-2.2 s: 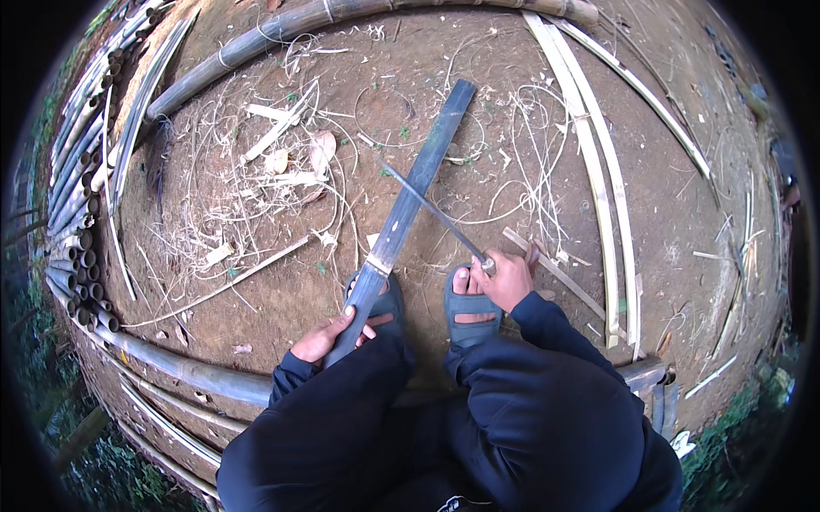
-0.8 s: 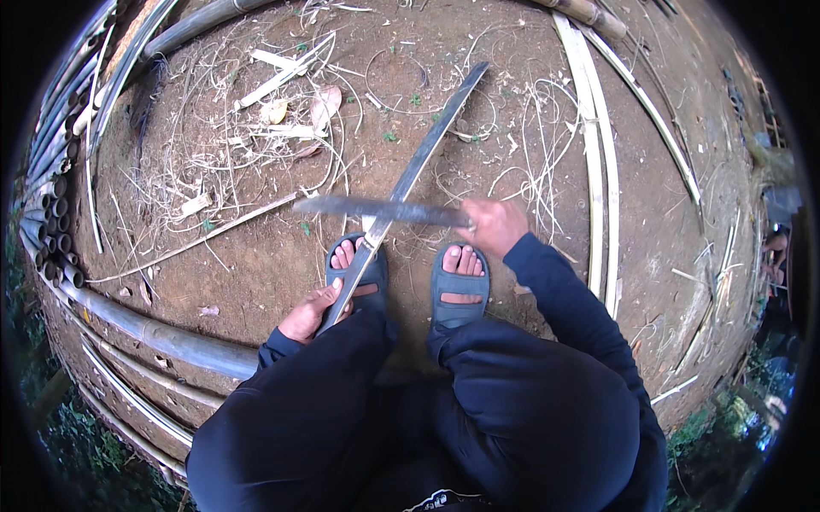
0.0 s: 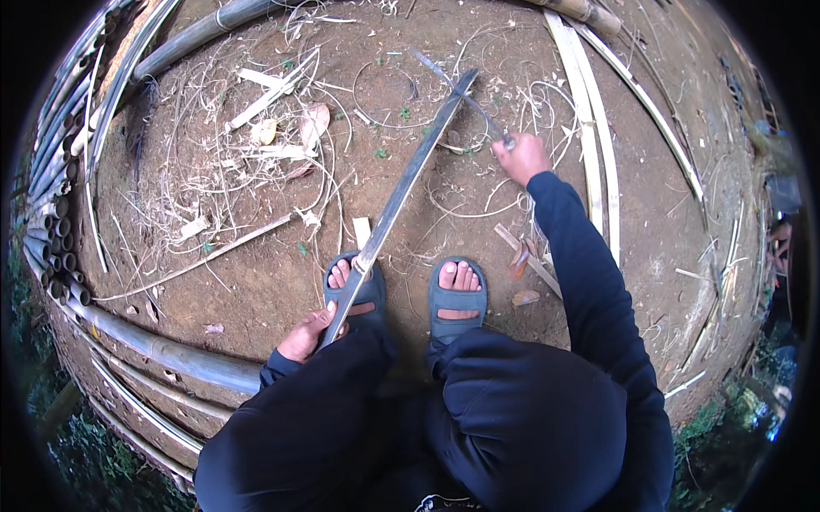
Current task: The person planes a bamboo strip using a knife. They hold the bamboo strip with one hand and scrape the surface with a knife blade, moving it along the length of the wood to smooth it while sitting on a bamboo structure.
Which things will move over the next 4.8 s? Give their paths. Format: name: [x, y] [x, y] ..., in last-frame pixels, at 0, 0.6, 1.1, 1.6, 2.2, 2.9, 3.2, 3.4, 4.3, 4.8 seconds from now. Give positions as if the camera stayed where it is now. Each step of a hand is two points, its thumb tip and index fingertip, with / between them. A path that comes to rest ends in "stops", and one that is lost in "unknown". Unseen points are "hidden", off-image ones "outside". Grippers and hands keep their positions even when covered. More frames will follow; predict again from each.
split bamboo strip: [386, 223] [379, 225] [378, 219] [376, 215] [374, 224] [316, 203] [155, 143] [68, 134] [250, 429] [398, 431]
large knife with wooden handle: [470, 104] [455, 126] [435, 114] [400, 167] [464, 96] [491, 130] [484, 146] [493, 150] [491, 176] [491, 176]
left hand: [329, 301]/[342, 326] [327, 307]/[341, 329] [331, 295]/[348, 331] [331, 296]/[366, 309] [325, 295]/[363, 309] [273, 311]/[307, 339] [169, 214]/[217, 226] [54, 144]/[112, 118] unknown
right hand: [494, 143]/[504, 140] [486, 178]/[496, 180] [469, 162]/[481, 162] [461, 175]/[472, 172] [484, 143]/[496, 148] [503, 179]/[517, 181] [492, 214]/[508, 198] [485, 203]/[498, 183] [646, 419]/[695, 421] [606, 237]/[625, 207]

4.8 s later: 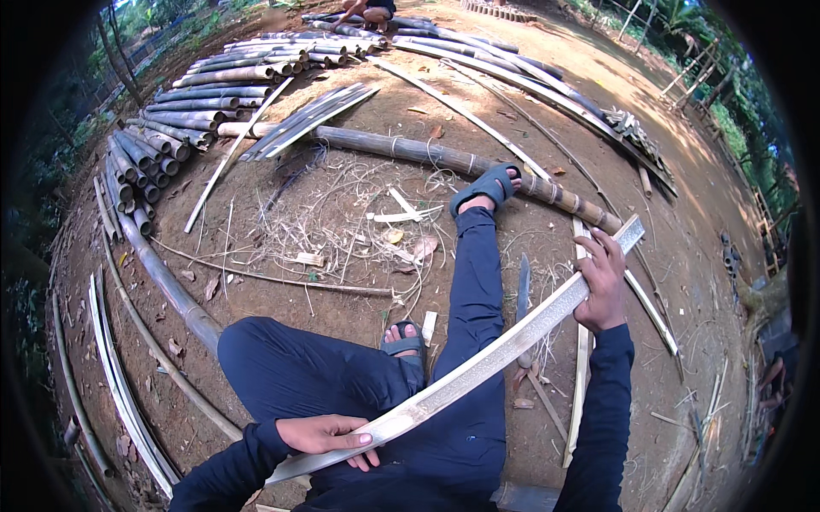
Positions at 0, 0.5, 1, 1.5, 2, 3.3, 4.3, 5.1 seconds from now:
split bamboo strip: [464, 380] [457, 353] [452, 359] [469, 363] [470, 349] [391, 266] [414, 268] [400, 252]
large knife with wooden handle: [523, 307] [523, 307] [528, 308] [547, 336] [495, 374] [362, 229] [501, 267] [495, 281]
left hand: [369, 434]/[378, 446] [450, 371]/[452, 374] [431, 393]/[424, 405] [460, 395]/[460, 392] [450, 356]/[463, 368] [188, 267]/[227, 267] [195, 254]/[234, 260] [113, 169]/[150, 203]
right hand: [575, 282]/[580, 268] [523, 354]/[540, 345] [522, 347]/[536, 348] [540, 396]/[539, 400] [475, 430]/[491, 412] [380, 313]/[404, 301] [481, 331]/[486, 321] [464, 334]/[466, 338]

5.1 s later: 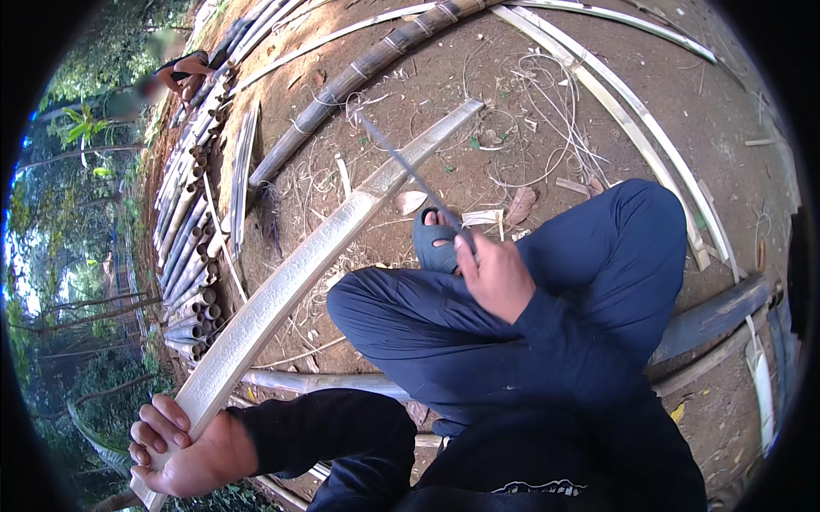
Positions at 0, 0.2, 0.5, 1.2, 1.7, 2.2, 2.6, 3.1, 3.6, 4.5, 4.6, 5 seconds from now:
split bamboo strip: [305, 269] [314, 274] [317, 273] [334, 267] [317, 253] [347, 261] [336, 281] [346, 300] [345, 299] [353, 283] [357, 279] [365, 271]
large knife with wooden handle: [420, 183] [343, 259] [456, 146] [371, 269] [455, 133] [331, 280] [387, 231] [356, 273] [389, 248] [419, 168] [393, 238] [436, 173]
left hand: [131, 458]/[148, 452] [131, 476]/[150, 474] [138, 465]/[157, 465] [145, 453]/[164, 455] [128, 410]/[147, 416] [128, 469]/[149, 447] [166, 510]/[185, 474] outside/[217, 508] outside/[221, 508] [179, 489]/[217, 488] [178, 493]/[217, 492] [170, 485]/[210, 489]
right hand: [452, 253]/[461, 252] [429, 309]/[438, 293] [481, 201]/[493, 209] [453, 248]/[464, 240] [496, 161]/[510, 169] [408, 289]/[436, 264] [453, 280]/[476, 270] [448, 290]/[468, 281] [466, 256]/[486, 250] [471, 203]/[492, 203] [466, 213]/[485, 210] [484, 174]/[499, 174]

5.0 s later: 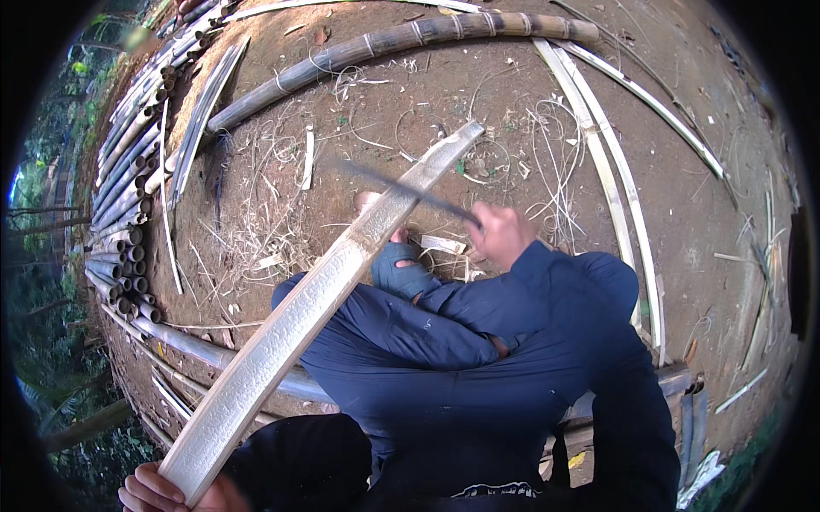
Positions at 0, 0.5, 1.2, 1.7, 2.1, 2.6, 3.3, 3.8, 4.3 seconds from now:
split bamboo strip: [318, 294] [319, 287] [321, 281] [318, 269] [273, 308] [310, 259] [602, 7] [413, 244] [292, 355]
large knife with wooden handle: [413, 193] [455, 147] [460, 146] [489, 139] [458, 153] [481, 113] hidden [633, 86] [426, 227]
left hand: outside outside outside [113, 492]/[145, 494] outside/[126, 486] unknown
right hand: [463, 213]/[477, 216] [479, 189]/[494, 202] [493, 173]/[503, 184] [507, 170]/[514, 181] [478, 190]/[488, 201] [419, 246]/[448, 238] [627, 34]/[676, 83] [589, 48]/[599, 57] [399, 208]/[407, 225]

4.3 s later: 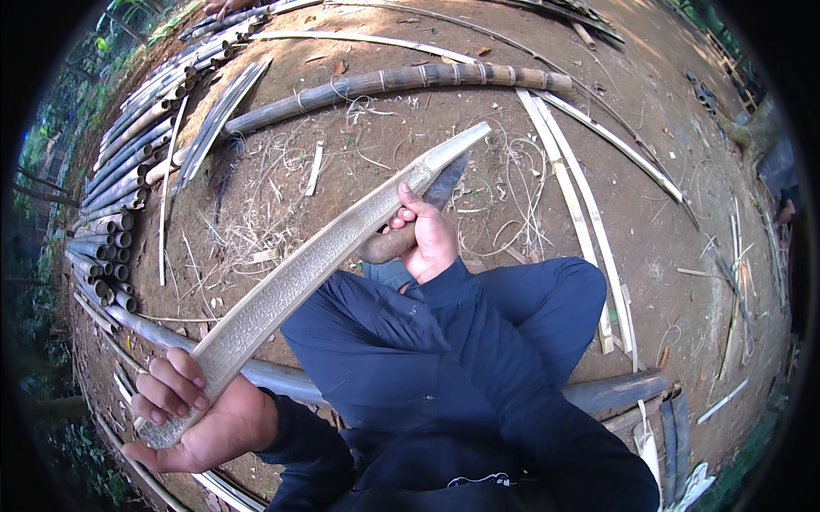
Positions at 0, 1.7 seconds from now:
large knife with wooden handle: [429, 205] [365, 241]
left hand: [125, 443]/[159, 416] [109, 430]/[158, 415]
right hand: [410, 186]/[414, 203] [436, 253]/[448, 249]

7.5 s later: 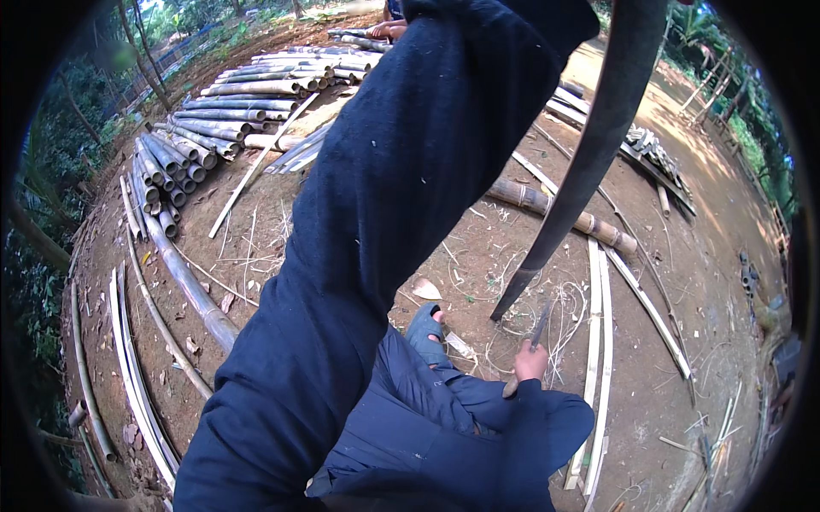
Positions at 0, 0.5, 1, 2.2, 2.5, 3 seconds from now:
split bamboo strip: hidden [516, 134] [574, 153] [419, 304] [414, 282] [394, 270]
right hand: [524, 342]/[527, 348] [499, 299]/[529, 279] [529, 265]/[518, 266] [456, 279]/[449, 288] [472, 321]/[467, 330] [487, 352]/[506, 352]

